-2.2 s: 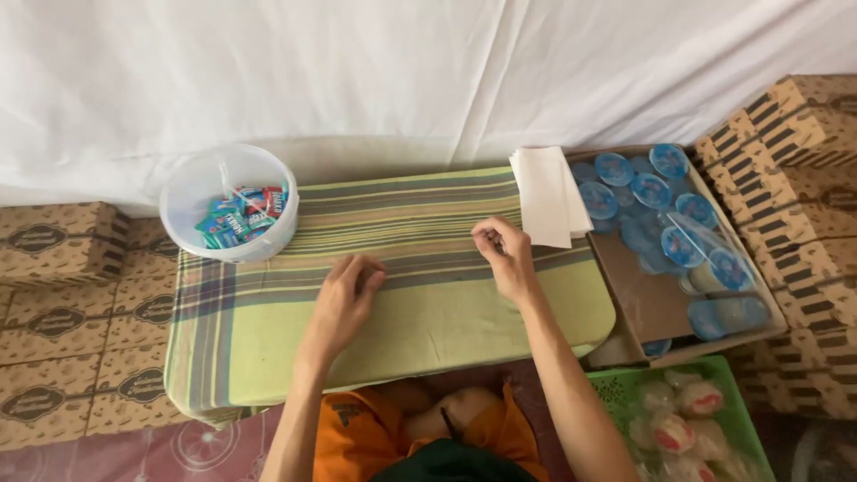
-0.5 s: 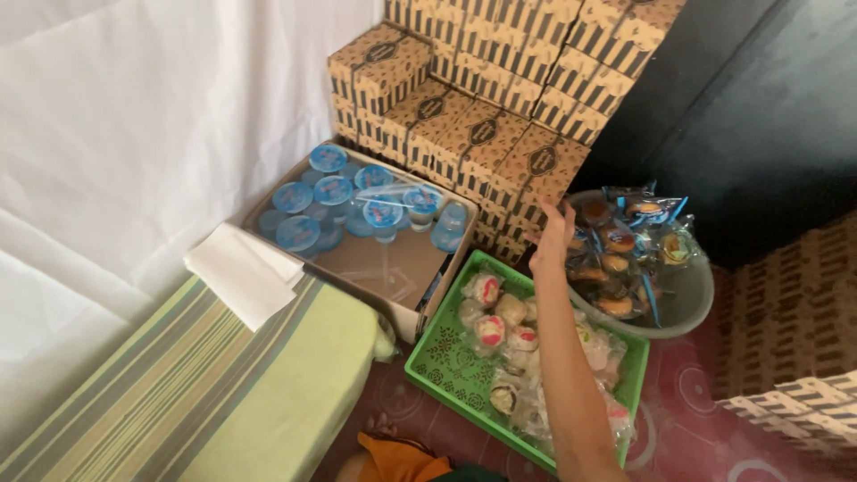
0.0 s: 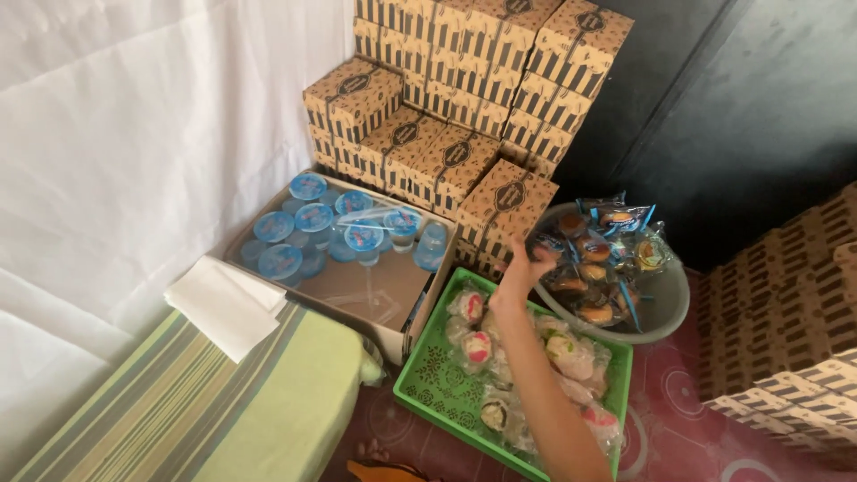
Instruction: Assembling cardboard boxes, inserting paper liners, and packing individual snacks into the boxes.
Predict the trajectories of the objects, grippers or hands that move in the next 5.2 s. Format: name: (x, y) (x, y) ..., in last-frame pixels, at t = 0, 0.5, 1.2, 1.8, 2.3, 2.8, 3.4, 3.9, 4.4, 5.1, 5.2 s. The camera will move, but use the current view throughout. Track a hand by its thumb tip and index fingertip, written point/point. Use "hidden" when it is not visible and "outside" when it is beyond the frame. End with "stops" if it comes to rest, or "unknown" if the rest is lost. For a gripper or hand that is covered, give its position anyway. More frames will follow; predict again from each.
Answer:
brown patterned cardboard snack box: (506, 209) (322, 274) outside outside outside outside outside outside outside outside outside
white paper liner: (221, 309) (221, 309) (221, 309) (221, 309) (221, 309) (221, 309) (221, 309) (221, 309) (221, 309) (201, 320) (165, 359)
right hand: (519, 236)/(535, 248) (358, 344)/(367, 311) (167, 408)/(157, 399) (124, 439)/(89, 416) (154, 447)/(129, 399) (156, 452)/(129, 401) (144, 449)/(127, 414) (198, 401)/(176, 395) (239, 383)/(221, 346) (203, 371)/(205, 378) (190, 378)/(196, 383)

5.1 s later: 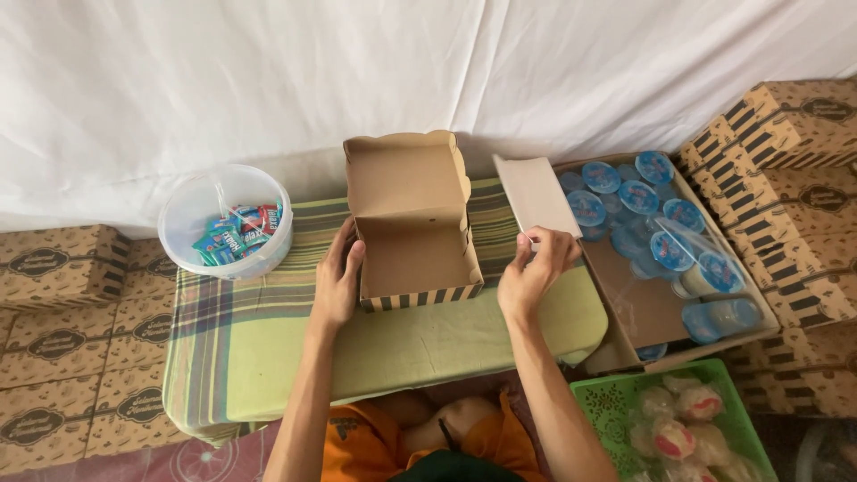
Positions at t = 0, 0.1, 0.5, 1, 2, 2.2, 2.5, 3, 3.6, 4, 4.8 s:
white paper liner: (532, 198) (498, 203) (517, 253) (450, 313) (429, 269) (431, 260) (423, 218) (411, 222) (410, 251) stops
left hand: (362, 239)/(358, 216) (361, 239)/(357, 216) (338, 247)/(340, 222) (449, 341)/(429, 307) (451, 286)/(427, 275) (439, 277)/(415, 265) (389, 255)/(392, 247) (416, 270)/(423, 255) (450, 295)/(425, 271) (438, 297)/(423, 270) (384, 263)/(384, 249)
right hand: (521, 232)/(523, 238) (525, 230)/(524, 237) (565, 249)/(554, 250) (526, 282)/(520, 292) (432, 303)/(450, 267) (442, 275)/(459, 250) (452, 212)/(452, 198) (433, 187)/(422, 190) (427, 232)/(404, 214) (423, 234)/(409, 223) (418, 227)/(419, 225)

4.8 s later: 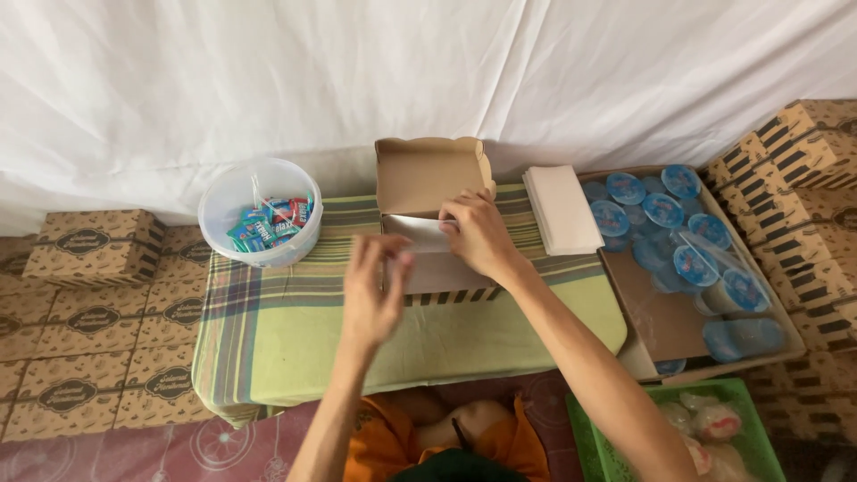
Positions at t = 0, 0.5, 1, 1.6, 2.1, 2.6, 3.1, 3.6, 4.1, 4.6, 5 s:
left hand: (411, 257)/(410, 244) (382, 238)/(385, 216) stops
right hand: (443, 224)/(444, 223) (422, 245)/(424, 232) (414, 258)/(420, 237) (411, 249)/(416, 226) (415, 246)/(417, 230) (407, 252)/(404, 233) (412, 268)/(409, 253) (414, 275)/(411, 262) (421, 263)/(419, 245) (603, 229)/(602, 220) (609, 249)/(613, 211)

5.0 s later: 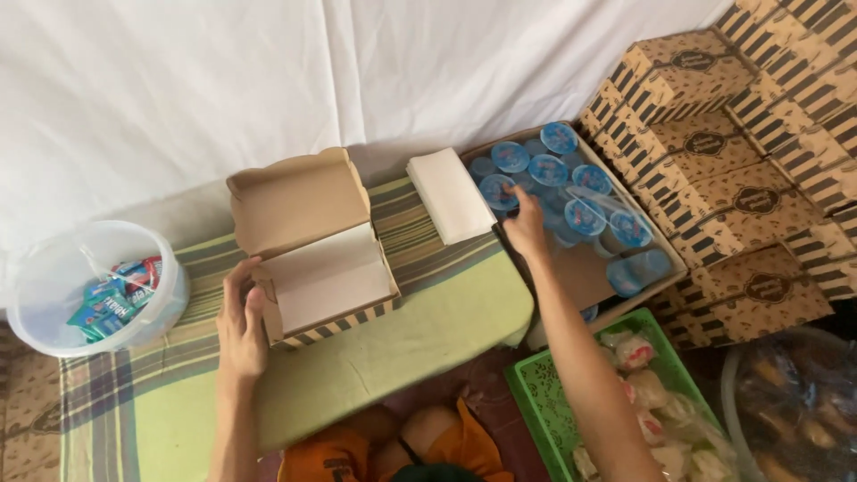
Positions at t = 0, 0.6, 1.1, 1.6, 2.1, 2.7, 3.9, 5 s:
brown patterned cardboard snack box: (316, 260) (320, 259) (313, 268) (304, 272) (301, 271) (301, 273) (301, 274) (321, 263)
clear water cup with blue lid: (499, 195) (504, 200) (530, 201) (512, 229) (405, 281) (355, 268) (297, 304) (305, 299)
left hand: (255, 286)/(257, 254) (258, 292)/(259, 259) (257, 301)/(261, 264) (246, 302)/(254, 265) (248, 303)/(253, 266) (248, 302)/(254, 265) (239, 293)/(259, 289) (288, 294)/(269, 281)
right hand: (510, 222)/(504, 185) (492, 212)/(514, 204) (533, 195)/(557, 192) (522, 210)/(505, 209) (399, 270)/(389, 235) (326, 252)/(345, 233) (264, 291)/(296, 276) (536, 268)/(539, 262)

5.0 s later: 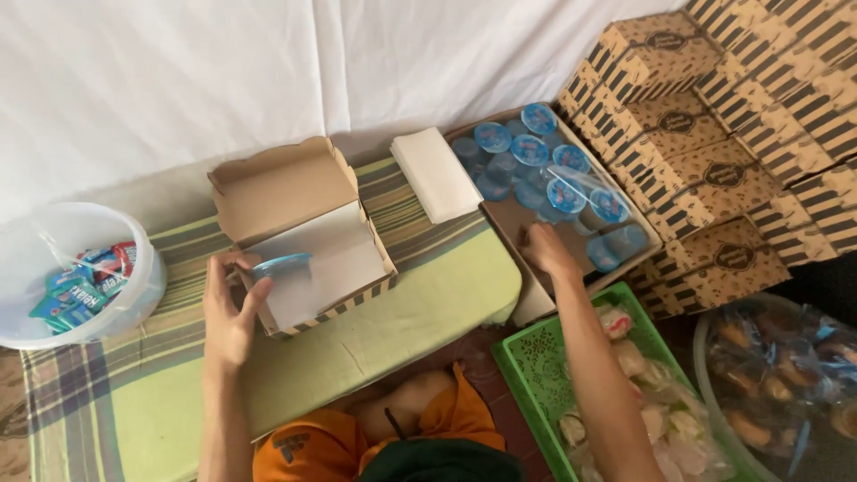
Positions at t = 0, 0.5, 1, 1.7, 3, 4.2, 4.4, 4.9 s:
brown patterned cardboard snack box: (307, 248) (306, 248) (305, 248) (305, 249) (285, 256) stops
clear wrapped drinking straw: hidden (528, 211) (560, 199) (551, 186) (287, 276) (247, 298) (237, 295) (240, 290)
left hand: (273, 280)/(251, 268) (270, 278)/(250, 267) (268, 279)/(251, 269) (258, 277)/(253, 267) (246, 292)/(238, 287) (227, 302)/(175, 303) (237, 296)/(177, 298) (248, 296)/(169, 291)
right hand: (517, 250)/(520, 244) (529, 228)/(528, 220) (549, 213)/(554, 199) (544, 212)/(549, 205) (332, 263)/(325, 266) (284, 302)/(256, 289) (256, 297)/(227, 285) (251, 291)/(221, 279)

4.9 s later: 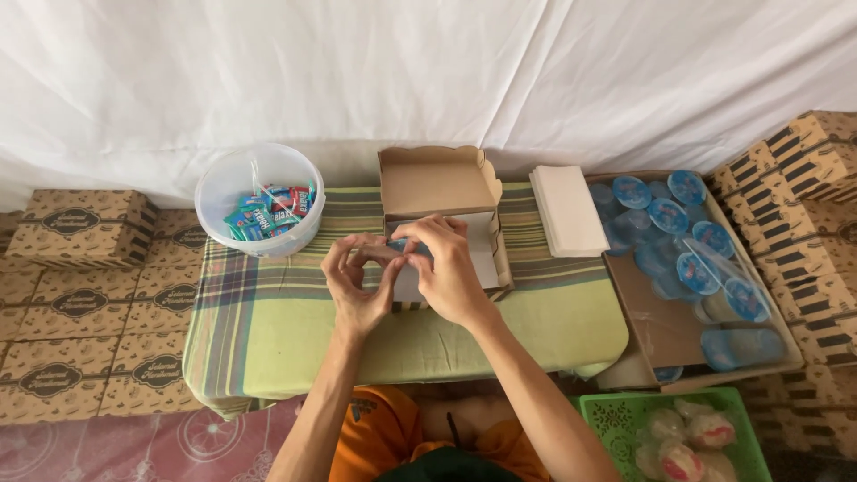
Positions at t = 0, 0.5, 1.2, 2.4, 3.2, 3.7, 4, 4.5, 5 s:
left hand: (400, 258)/(352, 233) (400, 257)/(359, 227) (401, 259)/(366, 225) (398, 256)/(369, 228) (390, 242)/(401, 240) (394, 243)/(403, 242) (382, 246)/(392, 242) (385, 246)/(387, 245) (394, 241)/(395, 237)
right hand: (403, 255)/(390, 236) (401, 250)/(390, 234) (403, 246)/(403, 217) (414, 258)/(401, 227) (445, 232)/(424, 220) (531, 236)/(530, 239) (612, 284)/(608, 292) (731, 403)/(738, 402) outside/(721, 436)

